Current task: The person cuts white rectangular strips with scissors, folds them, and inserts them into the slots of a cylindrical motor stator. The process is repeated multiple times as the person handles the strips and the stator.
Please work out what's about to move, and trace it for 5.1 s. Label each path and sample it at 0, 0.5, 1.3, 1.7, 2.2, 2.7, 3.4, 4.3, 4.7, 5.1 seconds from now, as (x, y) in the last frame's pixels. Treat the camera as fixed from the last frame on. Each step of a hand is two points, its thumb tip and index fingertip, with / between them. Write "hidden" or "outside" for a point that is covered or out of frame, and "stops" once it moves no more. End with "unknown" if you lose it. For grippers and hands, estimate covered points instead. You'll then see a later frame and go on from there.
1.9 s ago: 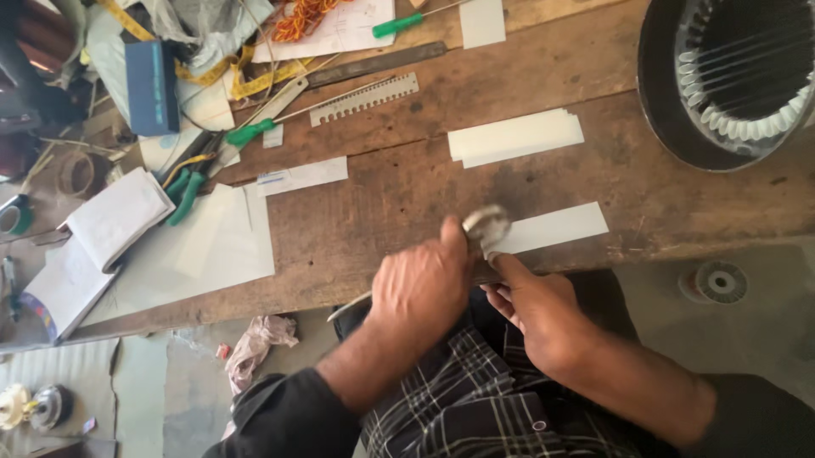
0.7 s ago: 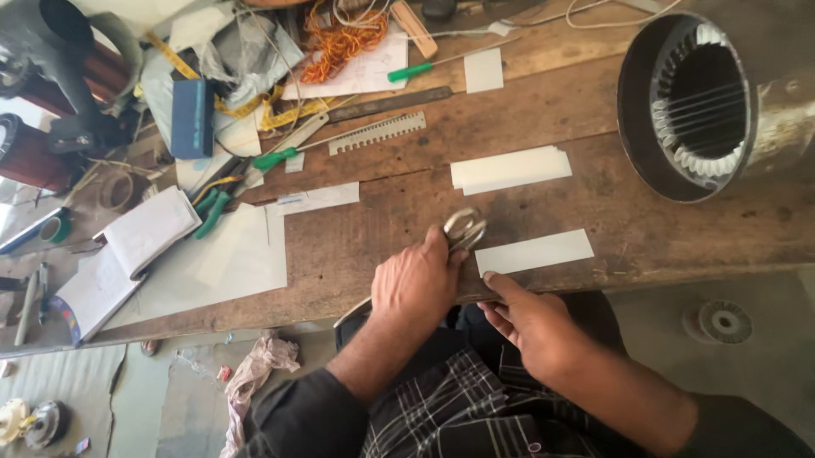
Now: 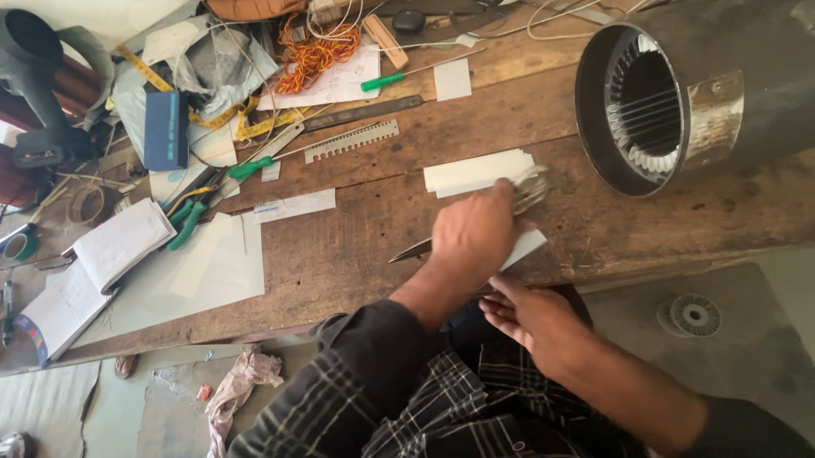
metal scissors: (490, 214) (422, 260) (427, 268) (408, 252) (397, 264) (480, 252) (466, 229) (393, 220) (344, 214) (344, 214)
white rectangular strip: (507, 256) (499, 245) (510, 254) (503, 253) (487, 261) (507, 261) (491, 270) (483, 270) (497, 260) (487, 285)
left hand: (526, 220)/(501, 203) (437, 264)/(419, 250) (443, 266)/(426, 251) (438, 247)/(414, 237) (450, 267)/(406, 253) (513, 254)/(488, 249) (505, 239)/(482, 208) (402, 216)/(410, 197) (481, 262)/(485, 231) (510, 317)/(533, 285)
right hand: (496, 276)/(490, 289) (472, 265)/(464, 279) (481, 276)/(471, 286) (473, 274)/(468, 282) (539, 270)/(529, 280) (534, 263)/(523, 273) (534, 261)/(526, 271) (538, 262)/(529, 275) (541, 261)/(530, 271) (550, 289)/(538, 300)

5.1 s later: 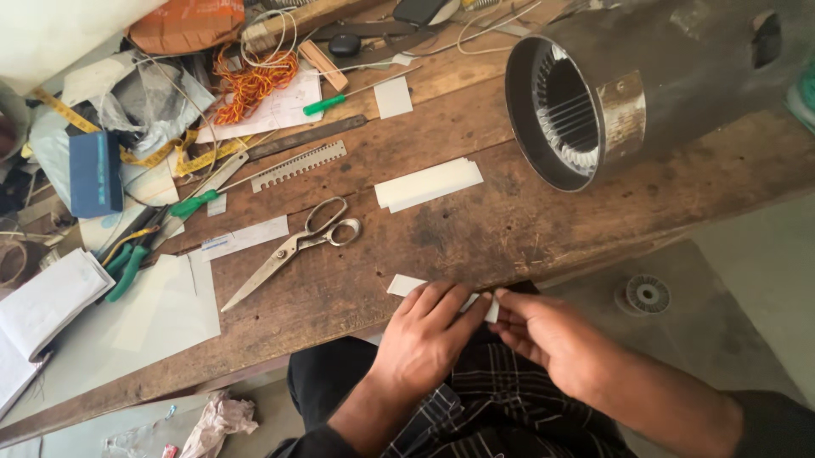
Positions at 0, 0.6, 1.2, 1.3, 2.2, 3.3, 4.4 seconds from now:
white rectangular strip: (443, 298) (429, 307) (474, 270) (483, 246) hidden hidden (544, 150)
left hand: (465, 327)/(483, 293) (455, 337)/(454, 285) (493, 287)/(494, 248) (500, 256)/(502, 221) (552, 146)/(548, 138) (554, 150)/(550, 106) (545, 168)/(526, 149)
right hand: (505, 294)/(496, 306) (475, 301)/(470, 309) (520, 269)/(513, 265) (539, 250)/(531, 256) (558, 253)/(546, 262) stops

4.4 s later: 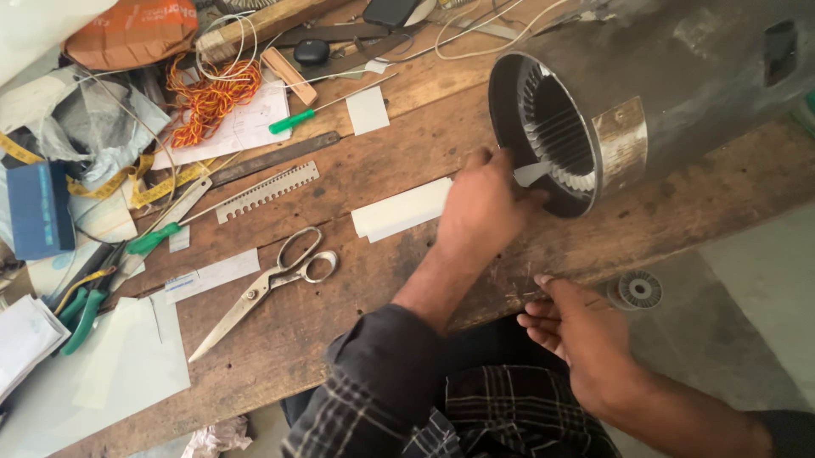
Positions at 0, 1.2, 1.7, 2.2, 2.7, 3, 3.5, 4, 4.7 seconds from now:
white rectangular strip: hidden hidden hidden (406, 216) (413, 300) (463, 312) (478, 357) (468, 382) (477, 392)
left hand: (533, 193)/(512, 172) (543, 170)/(538, 172) (496, 195)/(493, 165) (430, 284)/(383, 232) (401, 378)/(408, 340) (399, 372)/(376, 344) (400, 346)/(398, 336) (414, 357)/(414, 350) (408, 357)/(412, 355)
right hand: (545, 285)/(537, 292) (546, 283)/(538, 295) (548, 283)/(540, 294) (523, 318)/(513, 328) (452, 337)/(447, 347) (439, 331)/(437, 335) (450, 315)/(443, 326) (435, 349)/(431, 349) (432, 355)/(428, 352)

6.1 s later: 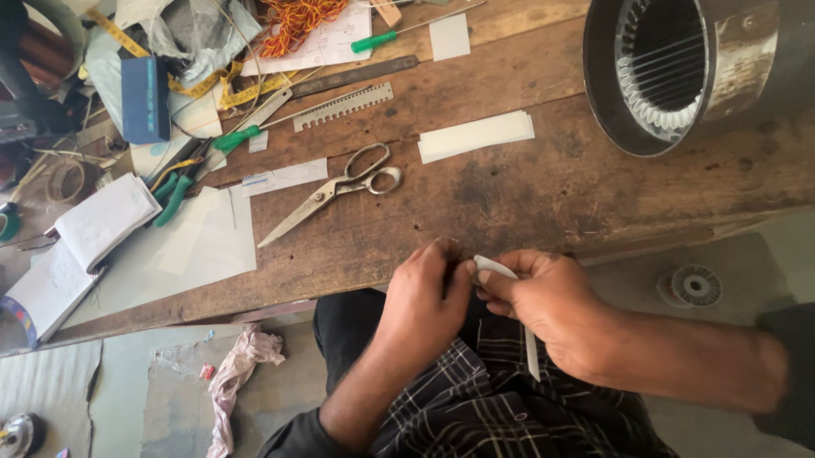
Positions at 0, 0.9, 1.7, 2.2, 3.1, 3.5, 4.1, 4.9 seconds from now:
white rectangular strip: (522, 307) (526, 297) (527, 295) (515, 269) (504, 302) (518, 310) stops
left hand: (468, 269)/(457, 261) (469, 266)/(461, 265) (468, 262)/(462, 260) (484, 272)/(481, 269) (453, 248)/(446, 241) (463, 265)/(458, 270) (465, 261)/(462, 266) (466, 259)/(458, 254)
right hand: (484, 275)/(484, 276) (488, 266)/(492, 266) (493, 264)/(494, 266) (492, 240)/(489, 247) (477, 241)/(471, 256) (484, 268)/(476, 271) stops

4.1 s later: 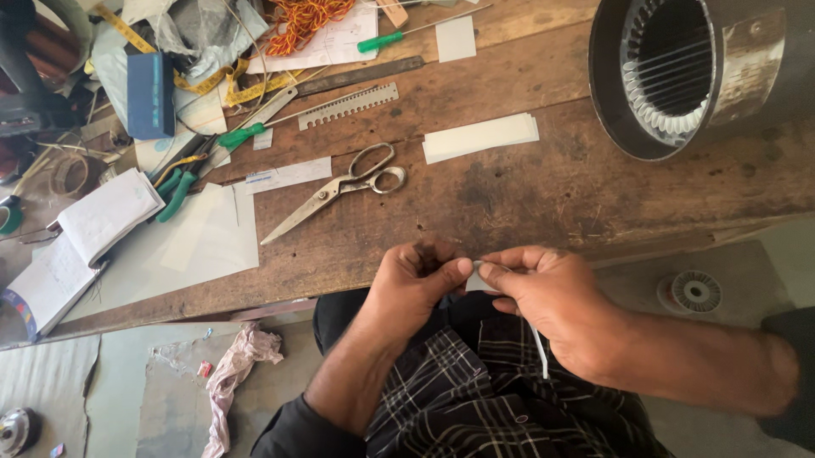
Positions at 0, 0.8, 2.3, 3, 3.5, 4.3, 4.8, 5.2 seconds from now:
white rectangular strip: (525, 314) (523, 316) (513, 300) (513, 299) (472, 233) (429, 284) (452, 312) (479, 269)
left hand: (468, 262)/(464, 268) (468, 260)/(461, 255) (466, 258)/(459, 249) (461, 263)/(450, 256) (405, 242)/(413, 234) (441, 238)/(439, 223) (479, 245)/(459, 248) (353, 199)/(322, 178)
right hand: (487, 269)/(481, 269) (485, 267)/(481, 270) (486, 261)/(486, 264) (485, 264)/(481, 265) (530, 238)/(515, 251) (498, 253)/(484, 265) (495, 263)/(494, 269) (535, 252)/(526, 259)

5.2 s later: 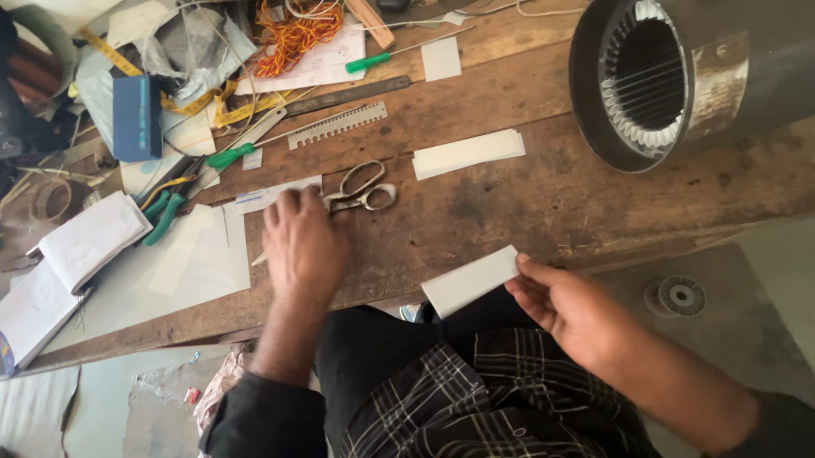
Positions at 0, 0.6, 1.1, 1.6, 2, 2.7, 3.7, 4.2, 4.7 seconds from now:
metal scissors: (326, 207) (381, 216) (467, 236) (472, 234) (475, 235) (467, 235) (418, 229) (411, 254) (413, 250)
white rectangular strip: (472, 281) (469, 263) (492, 252) (502, 246) (505, 239) (500, 254) (501, 237) stops
left hand: (346, 216)/(314, 196) (411, 216)/(406, 227) (494, 234)/(471, 226) (504, 233)/(476, 219) (505, 233)/(479, 214) (498, 237)/(470, 226) (453, 223)/(429, 220) (437, 252)/(412, 239) (434, 249)/(414, 234)
right hand: (527, 262)/(517, 270) (517, 242)/(509, 262) (524, 248)/(507, 264) (523, 250)/(508, 266) (525, 250)/(507, 265) (523, 253)/(509, 265) (494, 256)/(480, 268) (459, 266)/(453, 277) (456, 262)/(448, 274)

